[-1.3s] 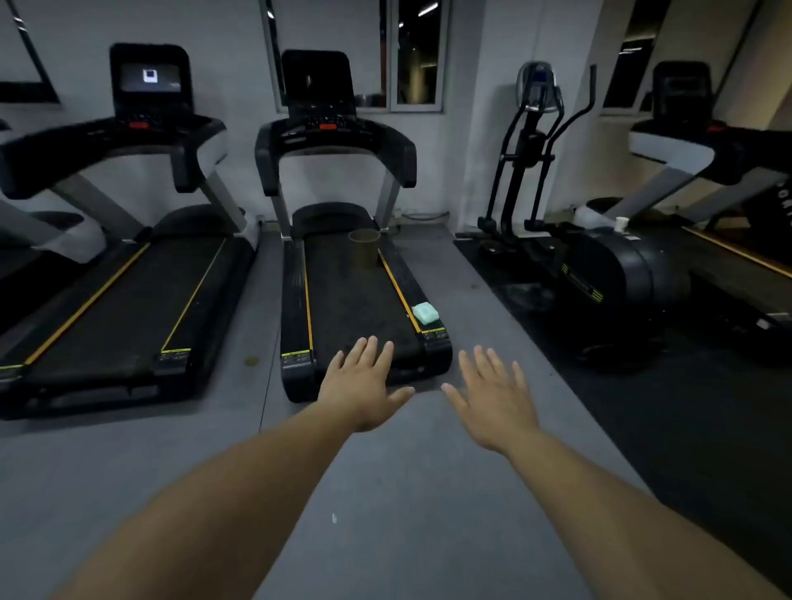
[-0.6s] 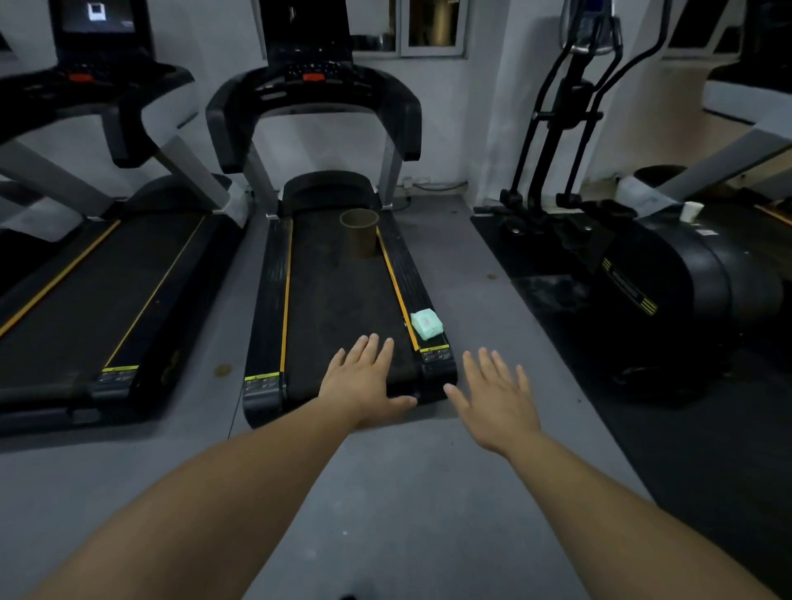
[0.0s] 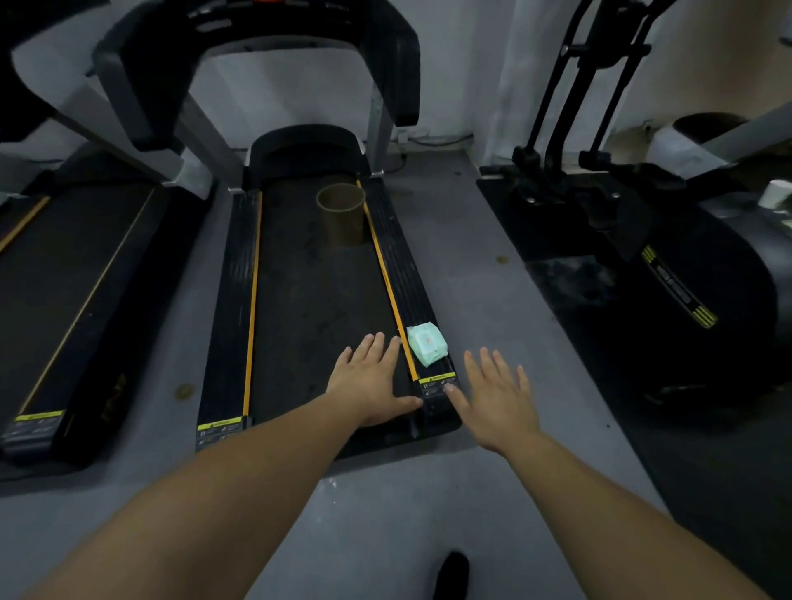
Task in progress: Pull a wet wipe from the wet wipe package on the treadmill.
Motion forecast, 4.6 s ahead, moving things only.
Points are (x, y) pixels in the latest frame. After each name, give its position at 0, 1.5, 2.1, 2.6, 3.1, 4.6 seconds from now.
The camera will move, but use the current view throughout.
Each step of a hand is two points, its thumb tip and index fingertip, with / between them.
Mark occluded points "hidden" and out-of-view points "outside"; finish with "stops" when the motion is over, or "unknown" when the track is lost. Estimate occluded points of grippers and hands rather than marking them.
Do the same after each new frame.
left hand: (421, 396)/(394, 331) (425, 350)/(412, 324) (428, 350)/(414, 328) (428, 350)/(415, 329) (427, 350)/(415, 328) (428, 344)/(415, 330)
right hand: (450, 380)/(470, 346) (427, 344)/(434, 339) (426, 332)/(431, 339) (425, 342)/(425, 337) (427, 345)/(430, 345) (426, 339)/(428, 343)

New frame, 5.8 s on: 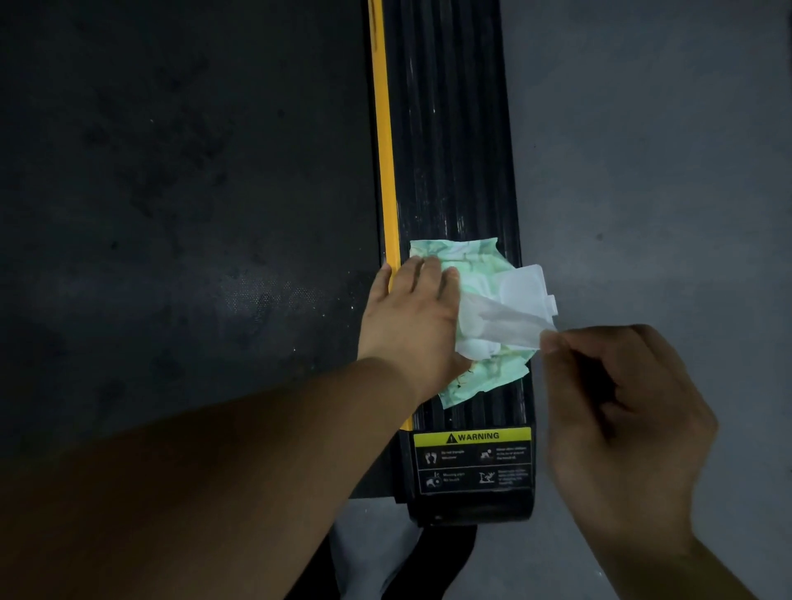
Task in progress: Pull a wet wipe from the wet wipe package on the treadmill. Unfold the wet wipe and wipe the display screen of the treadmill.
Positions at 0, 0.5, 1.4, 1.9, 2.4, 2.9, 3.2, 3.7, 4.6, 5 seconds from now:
white wet wipe: (501, 324) hidden hidden (400, 336) (398, 332) hidden hidden hidden hidden hidden
green wet wipe package: (465, 314) (460, 311) (453, 307) (462, 317) (476, 337) (476, 337) (476, 337) (476, 337) hidden hidden

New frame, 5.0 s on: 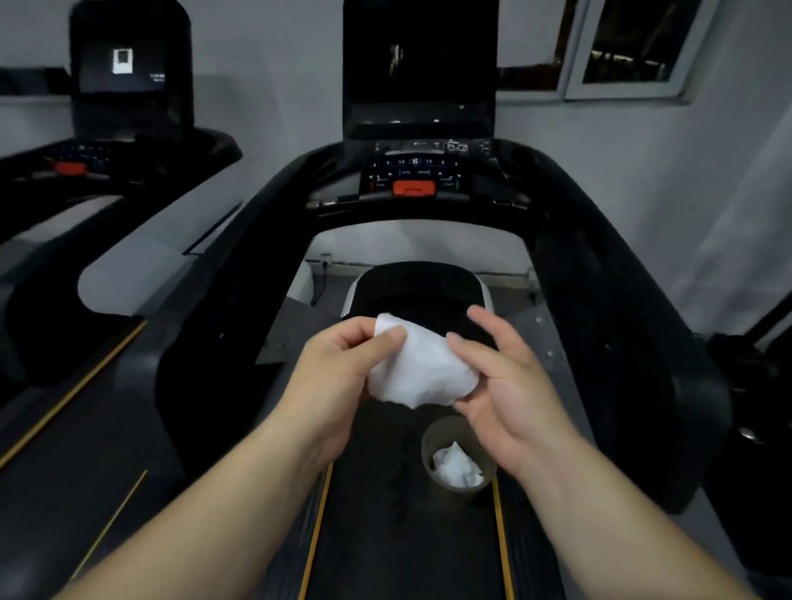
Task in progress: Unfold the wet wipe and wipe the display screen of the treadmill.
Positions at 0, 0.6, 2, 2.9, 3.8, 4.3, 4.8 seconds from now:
white wet wipe: (421, 365) (365, 112) (403, 42) (382, 56) (361, 34) (363, 96) (371, 35)
left hand: (399, 334)/(408, 341) (340, 95)/(343, 82) (362, 47)/outside (349, 71)/(341, 26) (350, 94)/(349, 51) stops
right hand: (448, 342)/(462, 306) (374, 121)/(367, 91) (404, 36)/(403, 34) (384, 54)/(381, 51) (360, 48)/(361, 45) (364, 107)/(363, 102) (362, 49)/(373, 45)

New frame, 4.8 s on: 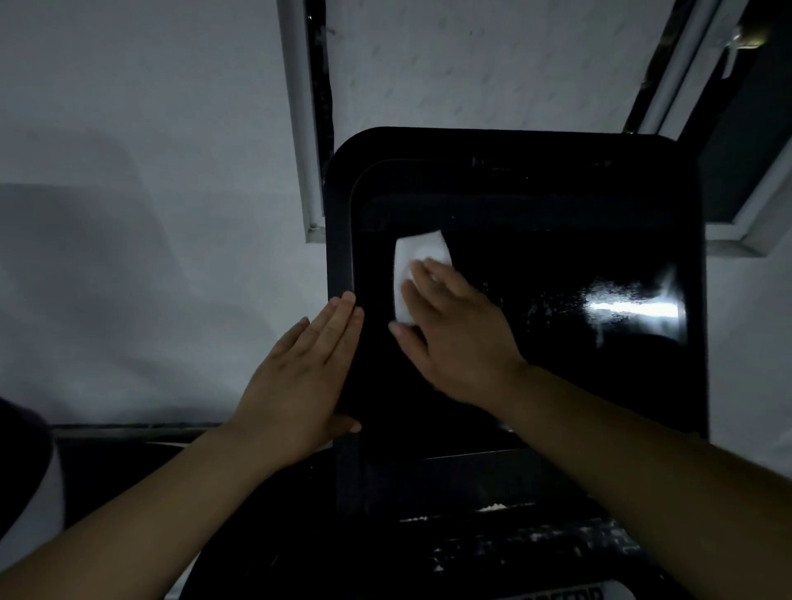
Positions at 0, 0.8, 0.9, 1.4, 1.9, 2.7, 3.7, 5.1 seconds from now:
white wet wipe: (420, 270) (440, 252) (441, 254) (438, 384) (454, 286) (528, 305) (478, 381) (492, 298)
left hand: (357, 429)/(353, 309) (397, 422)/(395, 308) (397, 419)/(395, 307) (399, 420)/(398, 312) (439, 404)/(418, 293) (441, 404)/(418, 294) (435, 409)/(415, 297) (445, 399)/(422, 289)
right hand: (399, 320)/(417, 282) (441, 291)/(438, 254) (442, 292)/(438, 257) (446, 420)/(432, 387) (459, 326)/(450, 298) (534, 341)/(524, 314) (485, 417)/(474, 389) (496, 337)/(485, 305)

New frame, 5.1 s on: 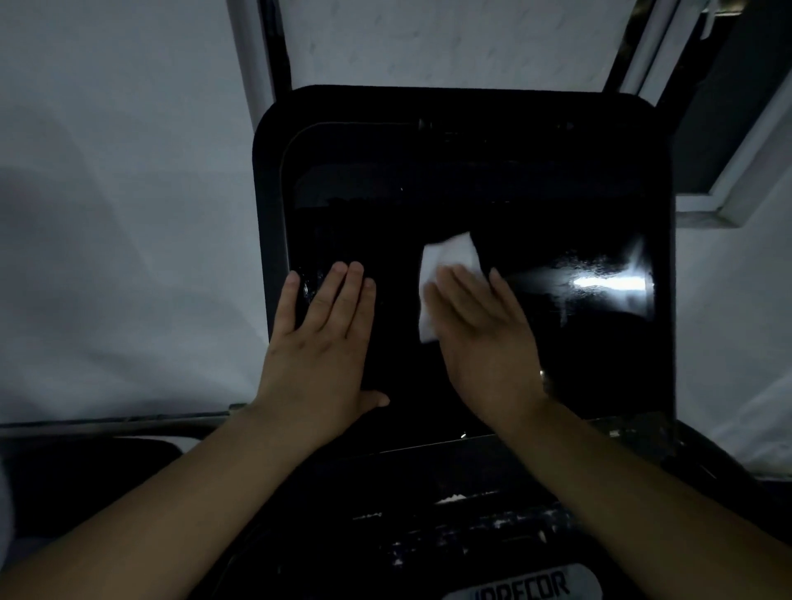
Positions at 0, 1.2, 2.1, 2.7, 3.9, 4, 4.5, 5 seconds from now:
white wet wipe: (448, 277) (483, 371) (515, 372) (532, 292) (544, 339) (548, 370) (558, 238) (568, 385)
left hand: (396, 389)/(366, 270) (388, 397)/(362, 278) (381, 401)/(356, 285) (382, 402)/(357, 285) (501, 382)/(488, 275) stops
right hand: (452, 320)/(441, 285) (482, 410)/(469, 375) (515, 413)/(501, 377) (531, 333)/(523, 299) (545, 381)/(535, 346) (547, 410)/(536, 375) (552, 273)/(546, 243) (569, 429)/(555, 395)

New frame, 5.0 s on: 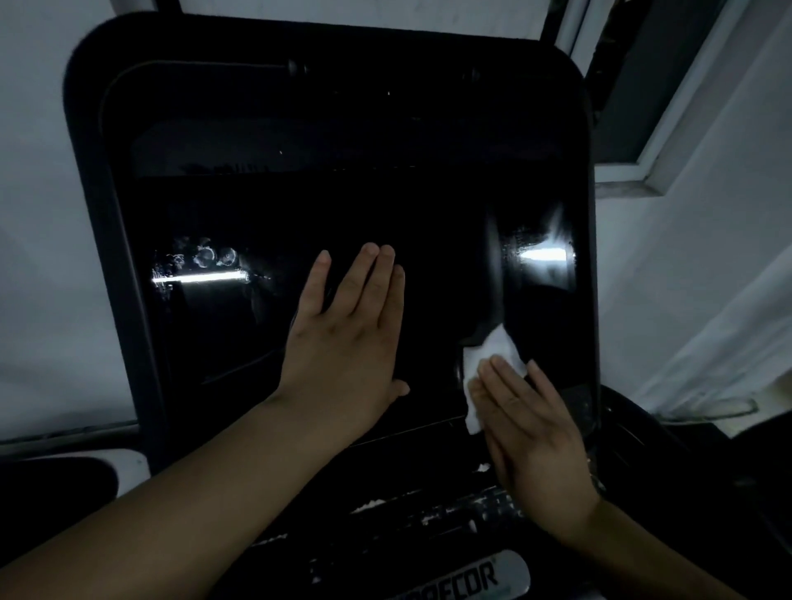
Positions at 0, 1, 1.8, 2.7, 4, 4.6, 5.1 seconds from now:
white wet wipe: (491, 367) (521, 356) (556, 300) (565, 297) (523, 259) (503, 293) (444, 293)
left hand: (420, 374)/(394, 251) (470, 372)/(450, 251) (465, 369)/(452, 250) (466, 369)/(452, 253) (467, 373)/(454, 255) (439, 282)/(443, 300) (425, 278)/(428, 273)
right hand: (493, 414)/(478, 379) (522, 397)/(506, 362) (555, 342)/(544, 310) (562, 337)/(552, 302) (519, 295)/(510, 273) (536, 299)/(501, 278) (479, 274)/(459, 281)

